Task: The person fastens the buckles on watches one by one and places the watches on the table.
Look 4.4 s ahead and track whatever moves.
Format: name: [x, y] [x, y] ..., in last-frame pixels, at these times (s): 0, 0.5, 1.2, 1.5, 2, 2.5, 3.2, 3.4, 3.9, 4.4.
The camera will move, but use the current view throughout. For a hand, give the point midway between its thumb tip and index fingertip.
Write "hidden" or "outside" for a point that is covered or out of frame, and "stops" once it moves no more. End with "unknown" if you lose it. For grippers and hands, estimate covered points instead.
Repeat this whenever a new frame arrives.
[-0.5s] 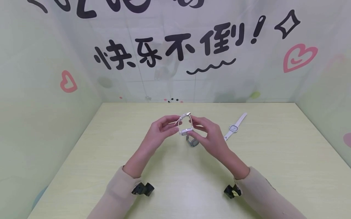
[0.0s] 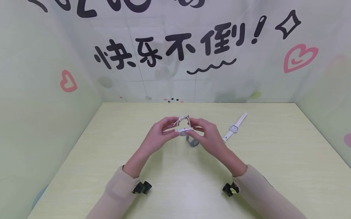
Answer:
white watch with rectangular face: [184, 127] [180, 130] [178, 135] [177, 138] [177, 140] stops
left hand: [174, 126] [172, 128] [171, 135] [171, 138] stops
right hand: [182, 126] [178, 129] [176, 137] [177, 140] [177, 139] [186, 132] [209, 126] [214, 125] [226, 120] [239, 114]

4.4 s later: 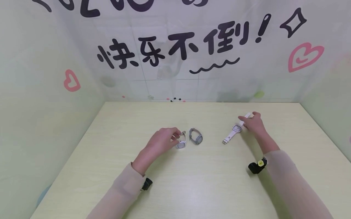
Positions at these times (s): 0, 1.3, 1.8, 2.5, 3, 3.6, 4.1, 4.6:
white watch with rounded face: [237, 128] [216, 129] hidden [194, 134] [196, 133] [197, 135] [195, 137] [192, 137]
left hand: [175, 139] [188, 142] [200, 140] [181, 119] [177, 116] [183, 120] [187, 125] [192, 131]
right hand: [242, 114] [225, 107] [210, 107] [201, 114] [196, 119] [193, 125] [191, 126] [191, 130]

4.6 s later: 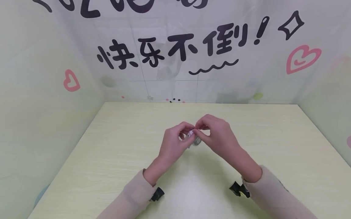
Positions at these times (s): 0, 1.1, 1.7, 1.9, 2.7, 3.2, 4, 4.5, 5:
left hand: [191, 132] [189, 133] [187, 132] [186, 133] [182, 132] [183, 132] [183, 131] [186, 133] [187, 133]

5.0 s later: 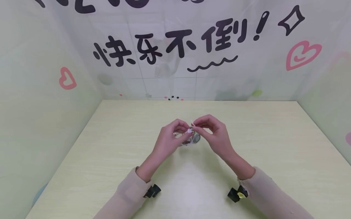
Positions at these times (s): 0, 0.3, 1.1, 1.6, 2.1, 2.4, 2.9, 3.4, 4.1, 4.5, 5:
right hand: [189, 126] [189, 127] [190, 131] [190, 132] [188, 132] [188, 133] [189, 133] [184, 135] [190, 131] stops

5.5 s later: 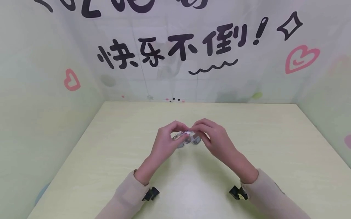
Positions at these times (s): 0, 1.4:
white watch with rounded face: [189, 136] [206, 124]
left hand: [184, 132] [198, 123]
right hand: [189, 131] [203, 122]

